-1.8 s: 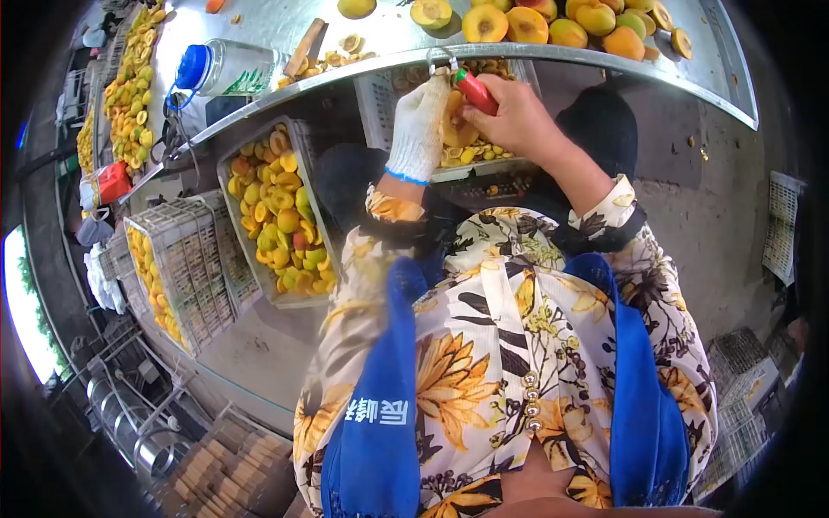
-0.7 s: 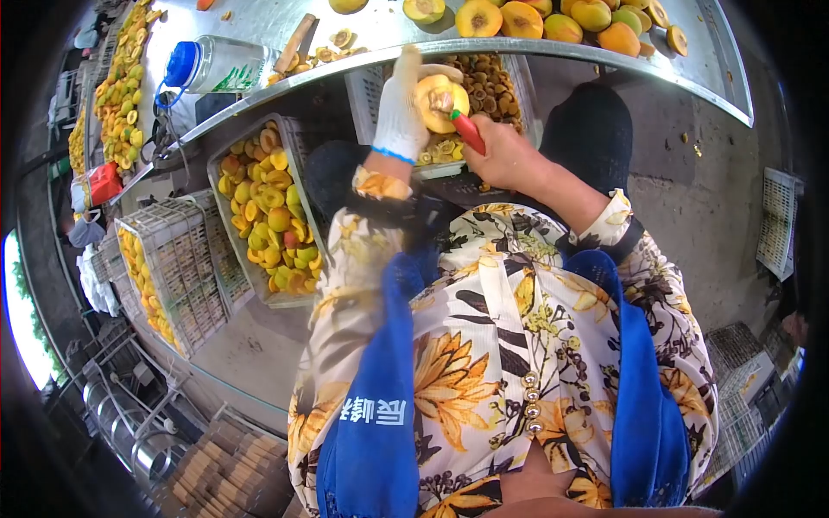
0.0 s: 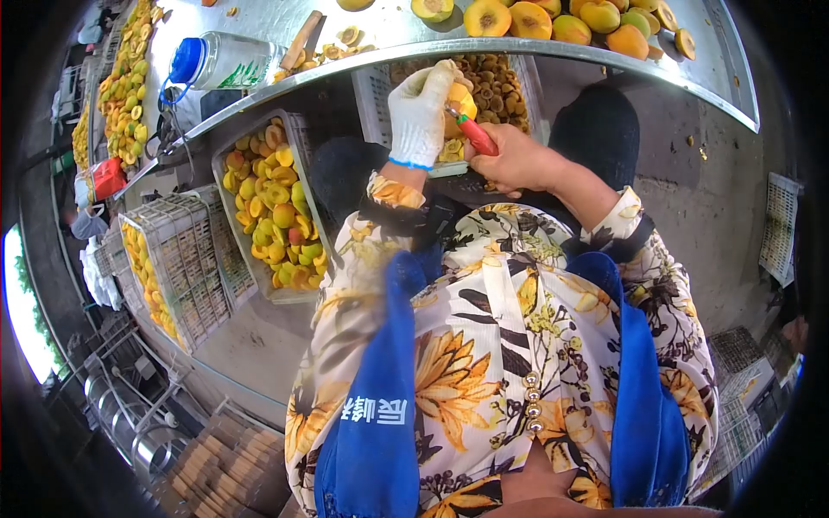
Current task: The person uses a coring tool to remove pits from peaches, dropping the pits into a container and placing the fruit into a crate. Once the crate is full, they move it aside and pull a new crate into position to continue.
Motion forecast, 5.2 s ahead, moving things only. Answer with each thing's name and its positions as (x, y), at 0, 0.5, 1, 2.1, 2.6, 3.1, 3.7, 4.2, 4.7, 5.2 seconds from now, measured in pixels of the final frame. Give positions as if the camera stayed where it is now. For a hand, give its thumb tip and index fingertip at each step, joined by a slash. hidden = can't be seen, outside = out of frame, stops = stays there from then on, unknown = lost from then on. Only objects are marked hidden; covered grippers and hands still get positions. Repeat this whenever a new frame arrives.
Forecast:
red-handled coring tool: (471, 129) (469, 135) (478, 136) (475, 72) (480, 118) (474, 138) (472, 141) (459, 149) (493, 135) (532, 111)
green-yellow peach half: (431, 8) (431, 8) (431, 8) (450, 99) (452, 102) (457, 119) (452, 117) (450, 123) (246, 199) hidden
left hand: (445, 65)/(457, 80) (437, 67)/(458, 83) (266, 188)/(254, 197) (421, 62)/(452, 68) (424, 74)/(447, 69) (441, 75)/(459, 90) (433, 75)/(453, 89) (423, 86)/(453, 98) (259, 190)/(244, 190) (512, 19)/outside
right hand: (476, 164)/(472, 158) (472, 173)/(463, 170) (474, 161)/(491, 149) (462, 97)/(475, 64) (473, 139)/(491, 127) (481, 159)/(486, 145) (475, 166)/(477, 161) (465, 190)/(457, 183) (503, 155)/(508, 143) (523, 130)/(535, 111)

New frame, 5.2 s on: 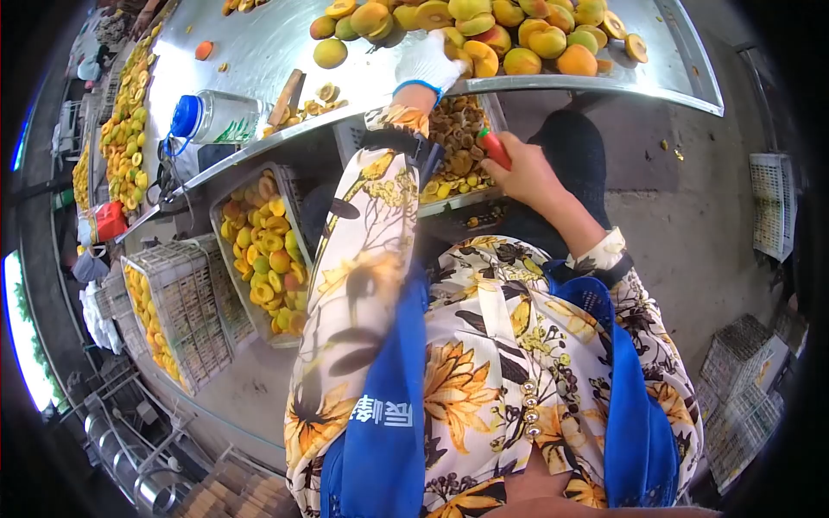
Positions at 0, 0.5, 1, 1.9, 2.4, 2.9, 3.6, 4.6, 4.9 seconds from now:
red-handled coring tool: (491, 144) (466, 99) (440, 147) (433, 168) (454, 162) (536, 130) (482, 97) (446, 161) (448, 172)
orange peach half: (456, 60) (435, 103) (416, 126) (430, 143) (254, 216) hidden hidden hidden hidden
red-blushed orange peach half: (481, 60) (481, 60) (481, 60) (481, 60) (481, 60) (490, 59) (434, 111) (424, 137) (428, 147)
left hand: (467, 60)/(444, 40) (410, 90)/(421, 76) (376, 104)/(399, 98) (414, 114)/(427, 119) (264, 209)/(252, 214) (497, 57)/(480, 41) (401, 108)/(423, 91) (392, 109)/(410, 110) (409, 106)/(424, 120)
right hand: (484, 163)/(494, 143) (436, 116)/(442, 111) (442, 168)/(451, 153) (435, 199)/(427, 199) (455, 190)/(463, 186) (518, 145)/(527, 136) (454, 109)/(459, 110) (448, 171)/(463, 169) (453, 191)/(453, 177)

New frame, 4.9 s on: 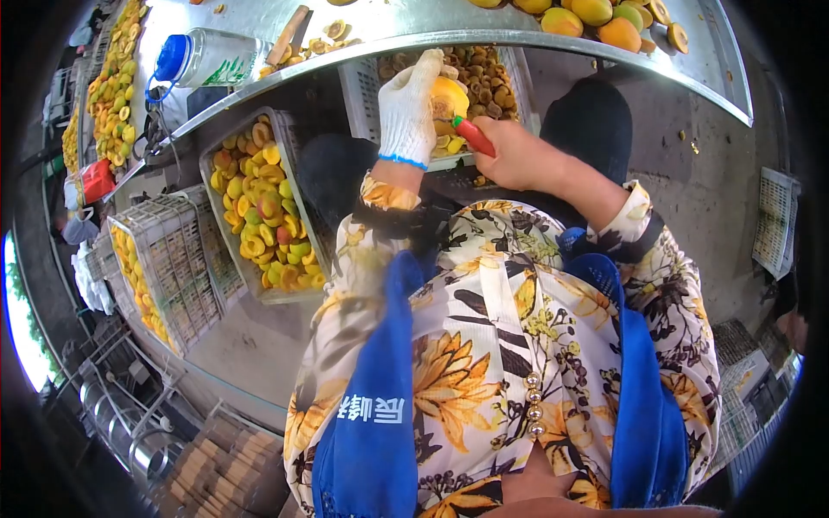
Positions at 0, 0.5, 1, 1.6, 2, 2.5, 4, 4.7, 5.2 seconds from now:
red-handled coring tool: (468, 131) (469, 104) (483, 112) (492, 116) (451, 109) (456, 115) (435, 134) (431, 139) (430, 111)
red-blushed orange peach half: (447, 101) (353, 119) hidden hidden hidden hidden hidden hidden hidden
yellow peach half: outside outside outside (402, 16) (402, 89) (433, 85) (414, 105) (413, 104) (383, 79)
left hand: (433, 53)/(448, 71) (302, 96)/(339, 90) (355, 36)/(335, 29) (408, 22)/outside (373, 74)/(391, 63) (409, 69)/(415, 62) (392, 64)/(413, 79) (397, 66)/(414, 86) (343, 53)/(365, 63)
right hand: (472, 152)/(472, 137) (468, 136)/(462, 138) (480, 132)/(488, 119) (480, 136)/(490, 115) (445, 132)/(460, 113) (453, 135)/(465, 122) (442, 161)/(441, 154) (435, 181)/(429, 172) (437, 154)/(426, 145)

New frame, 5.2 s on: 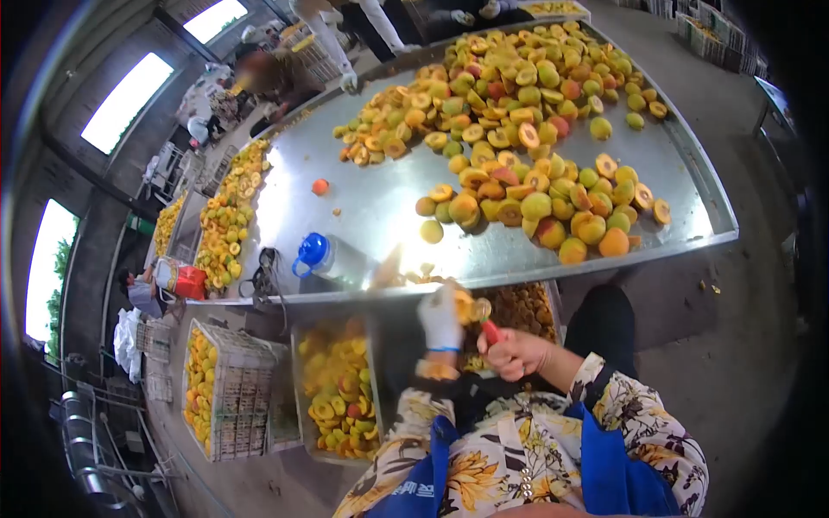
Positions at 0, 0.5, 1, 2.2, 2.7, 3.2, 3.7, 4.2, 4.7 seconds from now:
red-handled coring tool: (488, 329) (502, 335) (504, 315) (496, 331) (510, 292) (489, 322) (491, 335) stops
pale yellow-green peach half: (431, 232) (431, 232) (445, 255) (482, 315) (486, 301) (470, 305) (478, 315) (480, 315) (486, 317)
left hand: (439, 285)/(451, 293) (391, 265)/(379, 259) (422, 243)/(442, 241) (473, 288)/(490, 297) (448, 288)/(476, 278) (442, 288)/(465, 289) (459, 281)/(486, 297) (460, 293)/(474, 298) (464, 290)/(484, 301)
right hand: (491, 355)/(485, 350) (506, 349)/(511, 335) (500, 328)/(508, 315) (501, 346)/(505, 335) (486, 306)/(493, 300) (482, 338)/(493, 326) (492, 347)/(497, 338) (487, 354)/(488, 350) (488, 366)/(481, 361)

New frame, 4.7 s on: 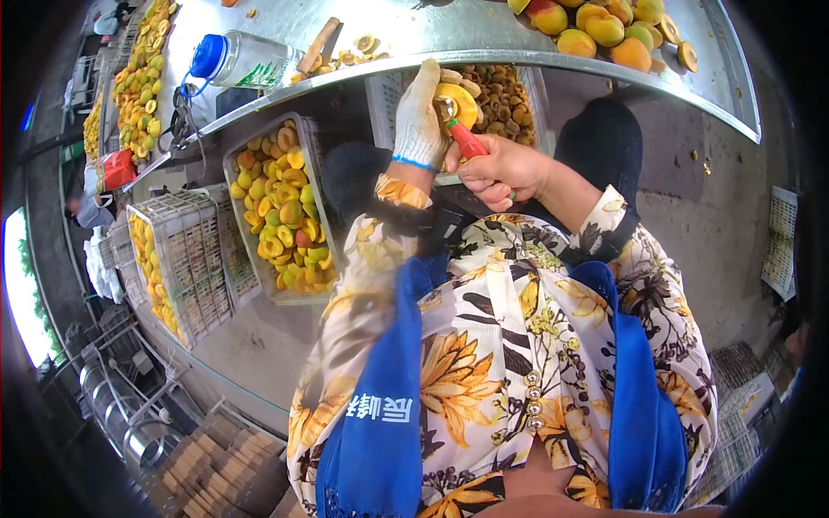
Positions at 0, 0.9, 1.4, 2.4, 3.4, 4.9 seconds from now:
red-handled coring tool: (461, 135) (488, 132) (482, 94) (476, 133) (471, 139) outside
golden peach half: hidden outside (424, 64) (466, 101) (454, 111) (272, 235)
left hand: (423, 62)/(456, 80) outside (386, 41)/(417, 39) (439, 70)/(456, 70) (417, 78)/(446, 85) (282, 229)/(273, 228)
right hand: (463, 176)/(453, 168) (495, 150)/(504, 134) (472, 119)/(486, 95) (481, 154)/(487, 142) (477, 174)/(465, 168) outside

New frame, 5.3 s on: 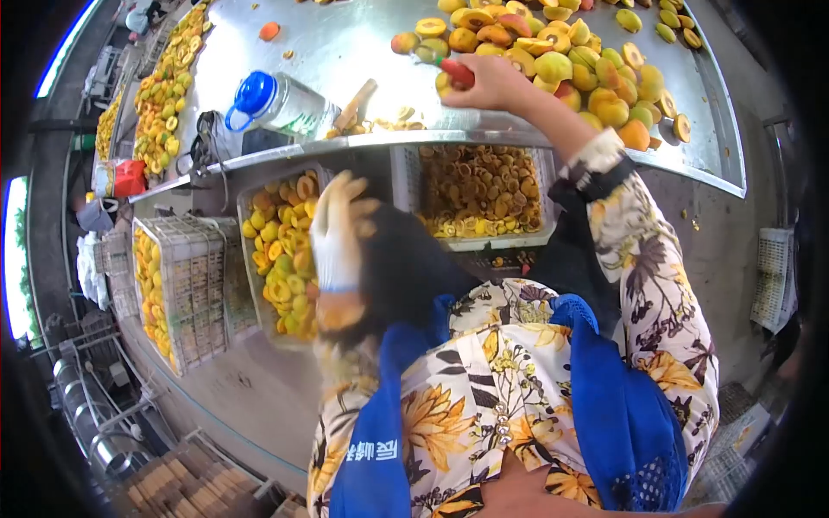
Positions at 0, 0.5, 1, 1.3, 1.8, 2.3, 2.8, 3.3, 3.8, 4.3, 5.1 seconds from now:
red-handled coring tool: (451, 69) (522, 148) (514, 192) (535, 190) (480, 241) (512, 215) (511, 217) (500, 220) (495, 229) (487, 235) (492, 205)
greenish-yellow peach half: (448, 85) (459, 182) (491, 208) (507, 214) (499, 207) (485, 200) (502, 196) (495, 201) (489, 203) (484, 201) (277, 228)
left hand: (336, 190)/(348, 176) (423, 162)/(456, 156) (467, 180)/(490, 184) (494, 195)/(503, 181) (480, 180)/(497, 183) (454, 178)/(474, 175) (492, 185)/(490, 168) (491, 167)/(498, 164) (477, 167)/(489, 177) (479, 172)/(486, 184) (279, 215)/(275, 217)
right hand: (448, 101)/(456, 78) (495, 169)/(504, 150) (496, 215)/(511, 200) (513, 213)/(526, 199) (496, 247)/(490, 234) (502, 232)/(515, 219) (505, 232)/(514, 222) (496, 238)/(501, 226) (491, 250)/(492, 245) (483, 267)/(480, 261) (493, 225)/(495, 213)

